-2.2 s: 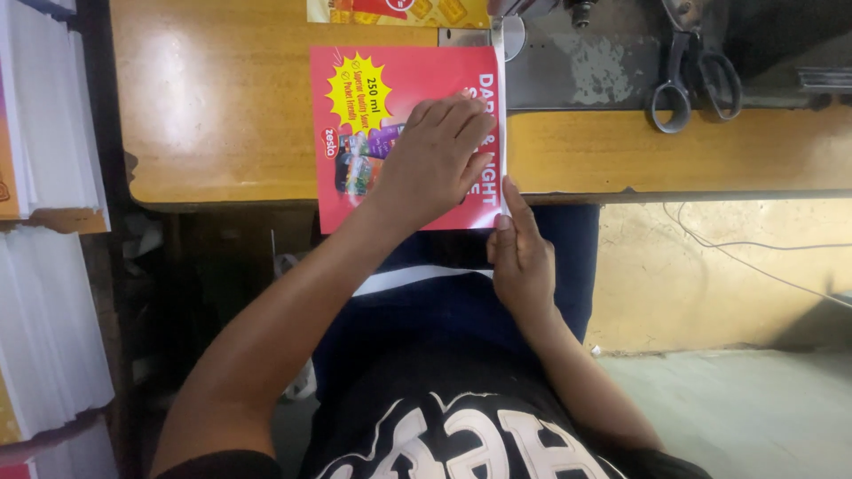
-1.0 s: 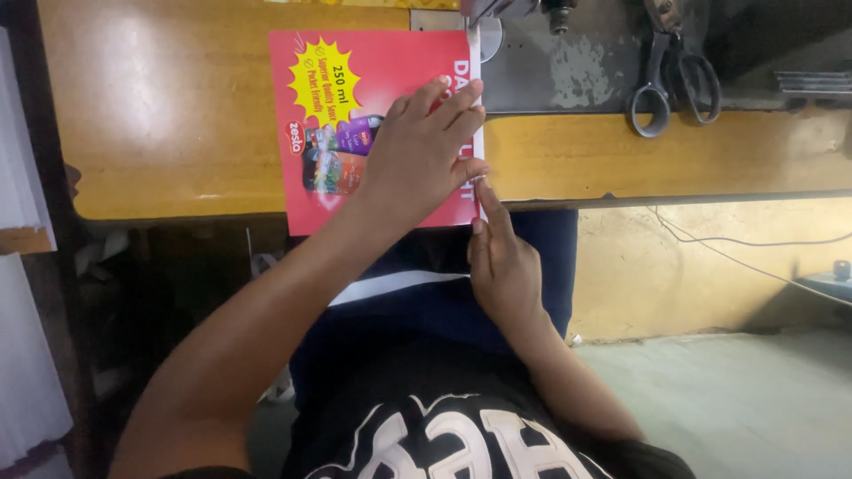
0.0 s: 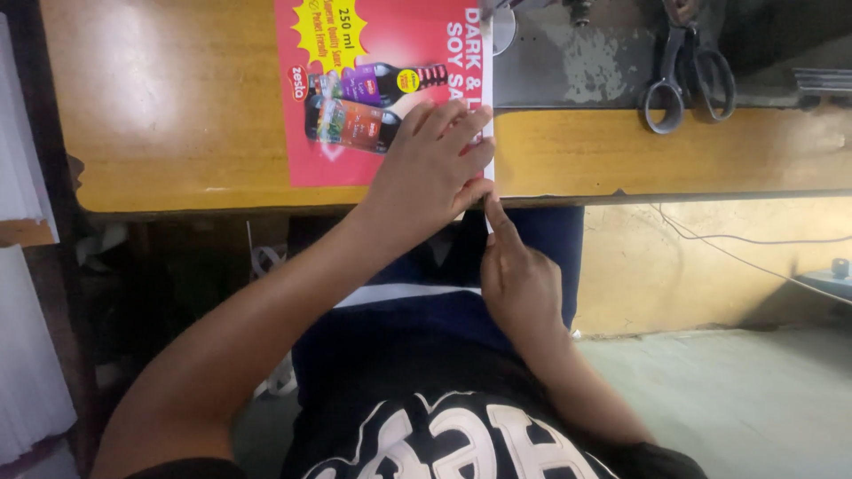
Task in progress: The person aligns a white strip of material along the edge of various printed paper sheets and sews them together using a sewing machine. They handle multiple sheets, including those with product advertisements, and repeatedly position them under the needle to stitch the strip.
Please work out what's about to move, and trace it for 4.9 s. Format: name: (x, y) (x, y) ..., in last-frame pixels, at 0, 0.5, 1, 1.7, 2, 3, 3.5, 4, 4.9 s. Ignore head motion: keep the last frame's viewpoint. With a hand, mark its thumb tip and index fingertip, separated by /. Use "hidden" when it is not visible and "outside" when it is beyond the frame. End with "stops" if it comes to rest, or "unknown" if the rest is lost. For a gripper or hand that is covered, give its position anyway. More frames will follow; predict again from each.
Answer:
red soy sauce flyer: (383, 82) (383, 37) outside outside stops
white fabric strip: (489, 180) (487, 173) (487, 120) (486, 145) (482, 162) (486, 166) (487, 164) (489, 172) (486, 204)
left hand: (500, 186)/(492, 145) (477, 156)/(482, 145) (457, 100)/(483, 86) (478, 105)/(491, 91) (504, 123)/(494, 100) (507, 168)/(492, 148) (492, 185)/(489, 150) (509, 192)/(494, 154) (506, 177)/(494, 154)
right hand: (494, 242)/(489, 199) (494, 197)/(486, 158) (499, 130)/(486, 97) (504, 186)/(482, 133) (494, 235)/(492, 186) (494, 246)/(492, 201) (496, 248)/(495, 204) (492, 254)/(489, 210) (491, 243)/(494, 193)

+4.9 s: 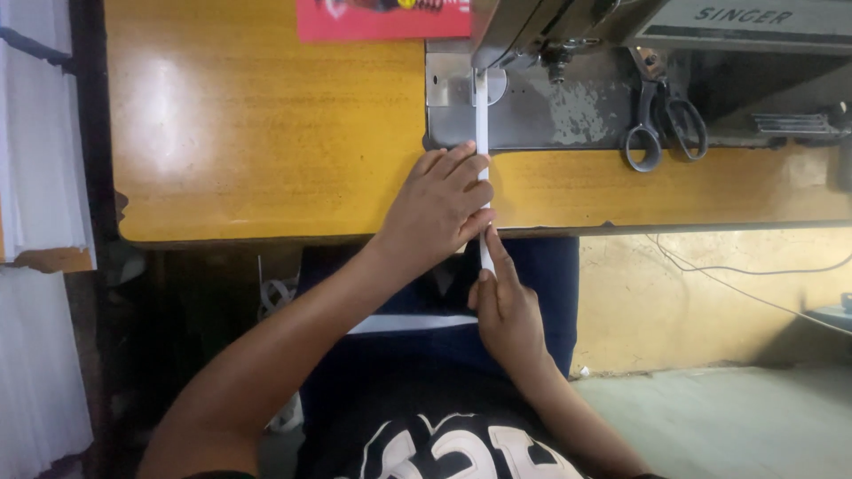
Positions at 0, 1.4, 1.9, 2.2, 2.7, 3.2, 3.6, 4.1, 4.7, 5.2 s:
white fabric strip: (485, 239) (487, 232) (489, 217) (492, 205) (501, 165) (507, 147) (522, 152) (521, 145) (515, 137) (504, 161)
black-handled scissors: (660, 109) (660, 109) (660, 109) (660, 109) (648, 116) (672, 128) (637, 142) (612, 95) (625, 58) (658, 100)
left hand: (501, 214)/(489, 194) (501, 211)/(489, 187) (502, 184)/(490, 160) (503, 169)/(486, 147) outside outside (509, 3)/outside outside/(481, 7) outside (505, 224)/(492, 217)
right hand: (488, 276)/(490, 229) (490, 273)/(492, 225) (492, 252)/(487, 203) (491, 247)/(487, 195) (646, 141)/(660, 91) (659, 113)/(657, 125) (605, 190)/(648, 176) outside/(671, 28) (649, 104)/(647, 77) (544, 189)/(550, 158)

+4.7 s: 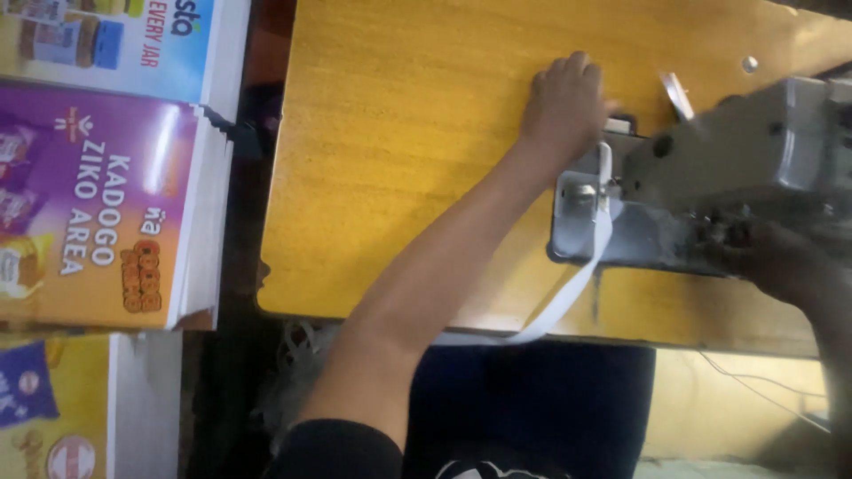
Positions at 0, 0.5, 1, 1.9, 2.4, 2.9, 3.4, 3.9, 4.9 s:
white fabric strip: (600, 242) (592, 264) (581, 311) (572, 296) (573, 304) (571, 298) (586, 283) (593, 289) (583, 290)
black-handled scissors: (712, 193) (749, 239) stops
left hand: (616, 106)/(592, 98) (631, 347)/(611, 334) (621, 377)/(606, 365) (622, 311)/(622, 261) (629, 334)/(618, 290) (627, 308)/(615, 274) (612, 298)/(609, 271) (614, 302)/(611, 269) outside
right hand: (744, 243)/(739, 218) (659, 314)/(661, 282) (632, 380)/(627, 329) (600, 375)/(612, 335) (611, 394)/(611, 352) (613, 372)/(612, 330) (610, 357)/(607, 321) (610, 361)/(607, 323) (585, 317)/(599, 357)

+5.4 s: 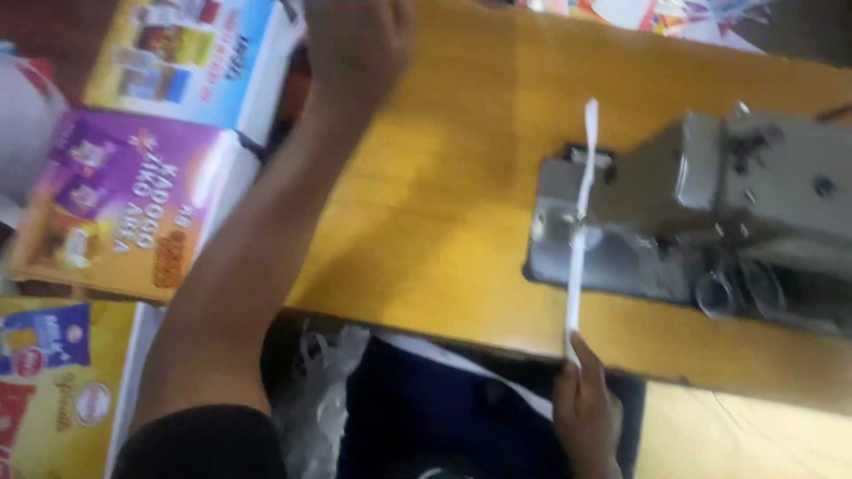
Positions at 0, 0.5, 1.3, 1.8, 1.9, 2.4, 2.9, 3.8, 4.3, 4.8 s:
white fabric strip: (574, 313) (578, 345) (577, 346) (576, 356) (575, 354) (573, 333) (578, 310) (578, 325) stops
red and white sachet flyer: (328, 101) (519, 372) (519, 317) (528, 316) (527, 306) (533, 258) (536, 220) (528, 205) (521, 237) (539, 187)
left hand: (397, 25)/(398, 15) (560, 401)/(555, 390) (565, 319)/(575, 301) (595, 344)/(583, 298) (591, 335)/(581, 291) (581, 329)/(579, 303) (568, 291)/(575, 289) (571, 283)/(575, 279) (585, 307)/(573, 286) (588, 344)/(577, 306)
right hand: (567, 368)/(575, 337) (583, 379)/(583, 341) (578, 386)/(581, 348) (572, 408)/(574, 369) (572, 407)/(575, 368) (572, 375)/(571, 336) (582, 329)/(575, 298) (588, 353)/(575, 310) (566, 397)/(570, 352) (567, 395)/(568, 355)

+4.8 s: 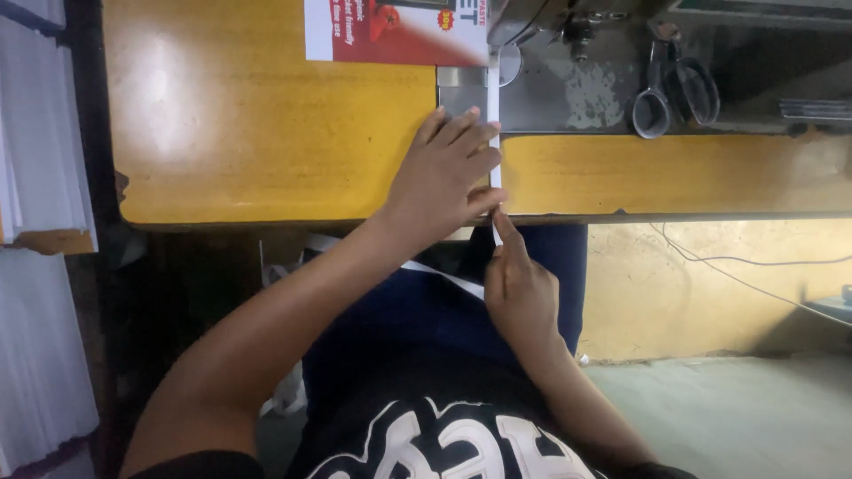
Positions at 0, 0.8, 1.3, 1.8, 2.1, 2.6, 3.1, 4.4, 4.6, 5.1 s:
white fabric strip: (497, 184) (498, 185) (496, 171) (495, 173) (497, 182) (507, 216) (505, 212) (498, 196) (499, 198) (497, 166)
blue and yellow Zesta flyer: hidden hidden hidden outside (356, 152) (417, 181) (414, 160) (414, 119) (413, 92) (405, 36)
left hand: (514, 197)/(499, 159) (512, 176)/(499, 134) unknown
right hand: (500, 256)/(495, 214) (498, 239)/(496, 192) (501, 242)/(500, 199) (496, 241)/(491, 194) (501, 241)/(499, 195) (508, 249)/(505, 200) (507, 250)/(508, 200) (507, 250)/(502, 206) (502, 235)/(496, 191) (504, 184)/(494, 145)

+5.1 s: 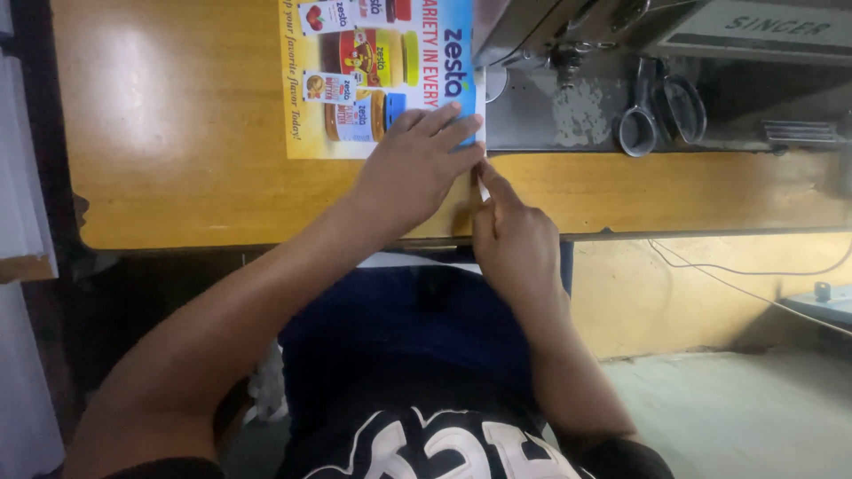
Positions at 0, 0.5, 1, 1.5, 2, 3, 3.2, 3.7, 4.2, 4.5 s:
white fabric strip: (482, 186) (481, 133) (488, 214) (480, 206) (484, 219) (480, 207) (476, 205) (477, 213) (484, 214) (491, 211)
blue and yellow Zesta flyer: (381, 69) (378, 27) (376, 46) (379, 73) outside stops
purple Kadogo flyer: outside outside outside outside outside outside outside outside (378, 199) (391, 196)
left hand: (462, 166)/(478, 153) (445, 112)/(474, 98) (466, 142)/(482, 128) (489, 166)/(477, 143) (496, 238)/(483, 191) (220, 127)/(143, 76) outside outside (480, 271)/(470, 263) (535, 288)/(478, 237)
right hand: (488, 207)/(478, 165) (489, 152)/(480, 113) (500, 248)/(492, 194) (489, 276)/(483, 230) (486, 288)/(485, 246) (486, 280)/(486, 238) (481, 278)/(484, 235) (484, 284)/(484, 237) (489, 282)/(493, 238) (497, 280)/(492, 238)

